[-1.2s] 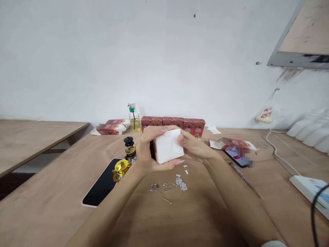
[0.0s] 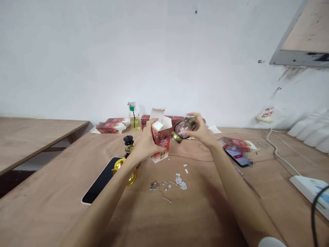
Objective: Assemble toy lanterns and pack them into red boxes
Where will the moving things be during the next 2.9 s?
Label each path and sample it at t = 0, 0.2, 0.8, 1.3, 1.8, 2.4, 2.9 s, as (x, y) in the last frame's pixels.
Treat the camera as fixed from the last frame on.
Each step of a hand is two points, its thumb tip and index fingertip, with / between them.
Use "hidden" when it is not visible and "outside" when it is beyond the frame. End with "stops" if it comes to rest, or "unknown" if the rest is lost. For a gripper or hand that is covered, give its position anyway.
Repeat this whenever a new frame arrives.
red lantern box: (161, 139) (170, 143) (172, 144) (174, 149) stops
bronze toy lantern: (185, 128) (220, 122) (190, 123) (183, 129) hidden hidden hidden
left hand: (164, 148)/(159, 121) (173, 156)/(167, 127) (178, 151)/(167, 129) (177, 157)/(175, 125) (177, 155)/(174, 124) (178, 153)/(174, 123) (178, 150)/(165, 126)
right hand: (184, 133)/(187, 116) (224, 108)/(208, 96) (185, 125)/(196, 112) (180, 139)/(183, 118) (178, 136)/(177, 137) (181, 125)/(175, 117) (178, 130)/(173, 122)

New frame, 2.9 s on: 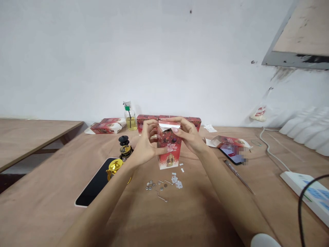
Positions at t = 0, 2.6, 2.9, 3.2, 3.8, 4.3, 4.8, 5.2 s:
red lantern box: (169, 147) hidden hidden (198, 128) (201, 125) (201, 127) (202, 127) (207, 125)
left hand: (172, 149)/(160, 126) (121, 136)/(124, 126) (122, 138)/(126, 127) (115, 139)/(121, 126) unknown

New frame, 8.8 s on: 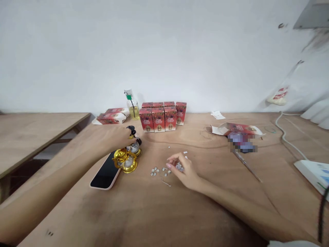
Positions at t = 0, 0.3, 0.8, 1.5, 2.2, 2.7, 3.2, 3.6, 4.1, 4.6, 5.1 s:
bronze toy lantern: (134, 147) (162, 128) (184, 171) (177, 164) (173, 166) (173, 167) (171, 167) stops
left hand: (139, 137)/(127, 137) (153, 122)/(149, 131) (160, 164)/(160, 156) (155, 169)/(152, 172) (169, 162)/(170, 161) (174, 164)/(177, 165) (166, 162)/(173, 164) (154, 176)/(149, 174) (152, 174)/(149, 175) (152, 175)/(150, 175) (155, 168)/(152, 168)
right hand: (168, 165)/(168, 162) (163, 189)/(162, 164) (168, 165)/(171, 154) (170, 166)/(169, 159) (171, 167)/(170, 161) stops

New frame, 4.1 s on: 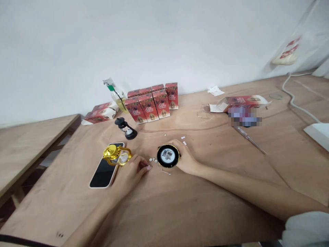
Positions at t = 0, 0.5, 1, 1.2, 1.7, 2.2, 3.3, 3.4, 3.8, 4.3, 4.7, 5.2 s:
silver button battery: hidden hidden hidden hidden hidden hidden hidden hidden hidden (152, 145) (160, 148) (171, 152)
left hand: (150, 166)/(147, 166) (149, 167)/(148, 167) (152, 160)/(149, 160) (150, 157)/(149, 160) (148, 153)/(148, 158) (170, 154)/(170, 155) (156, 158)/(155, 160) (156, 158)/(155, 160) (155, 157)/(153, 159) (152, 141)/(148, 141) (159, 146)/(155, 137) (165, 152)/(171, 152)

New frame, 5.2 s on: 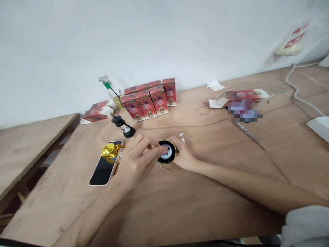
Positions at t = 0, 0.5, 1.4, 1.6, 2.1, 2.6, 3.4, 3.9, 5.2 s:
bronze toy lantern: (166, 152) (166, 152) (168, 152) (174, 149) (194, 125) (185, 130) (184, 131) (181, 132) (175, 138)
left hand: (161, 150)/(167, 150) (158, 154)/(164, 152) (176, 149)/(172, 139) (167, 134)/(161, 119) (180, 154)/(175, 148) (170, 140)/(166, 143) (177, 153)/(176, 152) (166, 142)/(168, 145) (171, 144)/(167, 140)
right hand: (165, 153)/(164, 147) (165, 154)/(163, 147) (163, 152)/(161, 143) (168, 148)/(169, 141) (179, 132)/(183, 131) (174, 137)/(177, 132) (173, 139)/(176, 135) (172, 140)/(175, 133) (171, 143)/(170, 136)

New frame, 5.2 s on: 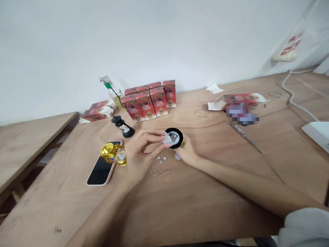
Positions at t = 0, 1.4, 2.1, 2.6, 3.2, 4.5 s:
bronze toy lantern: (174, 139) (172, 150) (170, 157) (173, 160) (171, 150) (197, 117)
white battery cover: (167, 140) (172, 148) (171, 158) (174, 160) (171, 150) (198, 113)
left hand: (170, 145)/(166, 141) (179, 153)/(174, 131) (168, 152)/(178, 143) (171, 155)/(181, 150) (162, 146)/(173, 137) (181, 142)/(180, 142)
right hand: (170, 144)/(169, 137) (171, 147)/(169, 141) (168, 152)/(170, 147) (167, 153)/(171, 149) (169, 149)/(173, 145) (187, 127)/(187, 119)

